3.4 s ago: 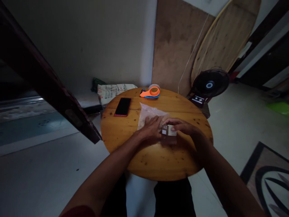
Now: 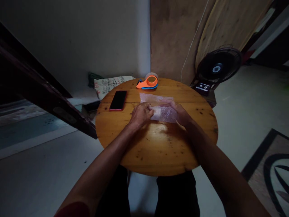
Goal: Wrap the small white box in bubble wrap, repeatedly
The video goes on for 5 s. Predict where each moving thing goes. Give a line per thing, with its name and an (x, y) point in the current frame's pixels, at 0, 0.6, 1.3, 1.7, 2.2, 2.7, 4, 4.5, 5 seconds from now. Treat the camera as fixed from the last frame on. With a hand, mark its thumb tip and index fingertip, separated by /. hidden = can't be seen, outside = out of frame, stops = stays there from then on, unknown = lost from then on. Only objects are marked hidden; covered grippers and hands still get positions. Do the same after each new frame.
small white box: (156, 113) (157, 114) (158, 118) (159, 118) (158, 118) (155, 119) stops
bubble wrap sheet: (159, 110) (157, 111) (159, 113) (159, 113) (158, 114) (156, 113) (153, 115) (155, 115) (156, 114)
left hand: (152, 111)/(151, 111) (154, 113)/(152, 113) (155, 115)/(152, 116) (155, 115)/(154, 112) (155, 114)/(154, 113) (155, 114)/(154, 113) (145, 117)/(139, 115) (149, 120)/(144, 118) (151, 117)/(149, 118)
right hand: (170, 103)/(161, 102) (161, 112)/(164, 113) (162, 115)/(166, 116) (162, 115)/(166, 116) (162, 115)/(162, 114) (158, 119)/(155, 117) stops

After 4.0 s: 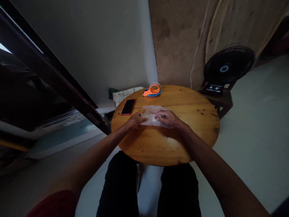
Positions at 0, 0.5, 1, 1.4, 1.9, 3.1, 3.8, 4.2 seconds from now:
small white box: (154, 119) (155, 120) (155, 120) (156, 120) (158, 119) (160, 120) stops
bubble wrap sheet: (153, 116) (154, 116) (155, 115) (156, 114) (159, 113) (164, 115) stops
left hand: (148, 119)/(143, 118) (151, 121)/(146, 120) (152, 118)/(151, 119) (153, 116)/(151, 117) (158, 119)/(159, 119) (156, 120)/(161, 114) (157, 124)/(160, 116) (157, 124)/(161, 116)
right hand: (157, 119)/(155, 119) (158, 119)/(154, 119) (157, 119)/(154, 118) (157, 119)/(154, 118) (157, 118)/(155, 114) (162, 116)/(160, 115) (163, 115)/(162, 116) (164, 114)/(163, 114)

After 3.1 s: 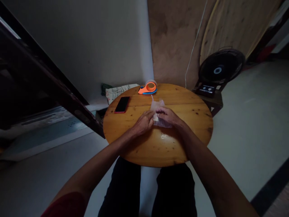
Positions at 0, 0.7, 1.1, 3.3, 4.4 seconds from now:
bubble wrap sheet: (159, 115) (159, 115) (158, 115) (152, 112) (152, 113)
left hand: (152, 119)/(157, 113) (153, 123)/(155, 115) (153, 123)/(156, 115) (153, 122)/(153, 110) (154, 119)/(151, 121)

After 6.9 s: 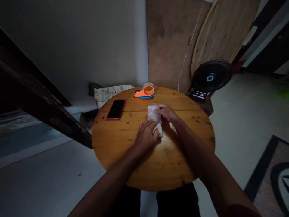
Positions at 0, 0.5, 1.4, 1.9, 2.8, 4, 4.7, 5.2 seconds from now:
small white box: (158, 130) (157, 130) (156, 130) (155, 131) (154, 135) (156, 133) stops
bubble wrap sheet: (155, 121) (155, 119) (155, 122) (155, 129) (154, 134) (156, 129) (155, 131) (155, 132)
left hand: (156, 130)/(160, 125) (156, 130)/(160, 125) (157, 127)/(150, 115) (157, 128)/(154, 123) (148, 139)/(155, 126) (154, 123)/(155, 127) (156, 131)/(157, 124) (155, 130)/(155, 126)
right hand: (154, 111)/(158, 111) (155, 109)/(156, 109) (157, 115)/(158, 114) (158, 128)/(161, 128) (159, 135)/(156, 132) (156, 132)/(157, 124) (156, 130)/(156, 126) (157, 130)/(155, 127)

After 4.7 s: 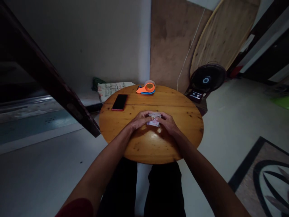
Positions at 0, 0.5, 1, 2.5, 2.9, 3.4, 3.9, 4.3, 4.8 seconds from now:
left hand: (155, 119)/(156, 115) (154, 119)/(155, 116) (155, 117)/(155, 115) (153, 113)/(154, 115) (153, 113)/(154, 115) (155, 114)/(154, 115) (154, 115)/(154, 114) (153, 115)/(154, 113) (149, 112)/(150, 109)

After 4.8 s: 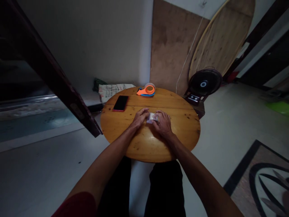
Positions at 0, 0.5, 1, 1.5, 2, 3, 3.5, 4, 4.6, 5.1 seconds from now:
left hand: (148, 114)/(149, 110) (146, 109)/(146, 109) (149, 113)/(149, 112) (150, 117)/(153, 115) (150, 118)/(152, 116) (151, 117)/(154, 114) stops
right hand: (153, 121)/(154, 116) (154, 121)/(154, 117) (154, 120)/(153, 119) (161, 115)/(160, 112) (154, 108)/(154, 109) (156, 122)/(153, 119) (156, 121)/(154, 119) (157, 122)/(154, 119) (156, 120)/(154, 117) (155, 123)/(158, 112)

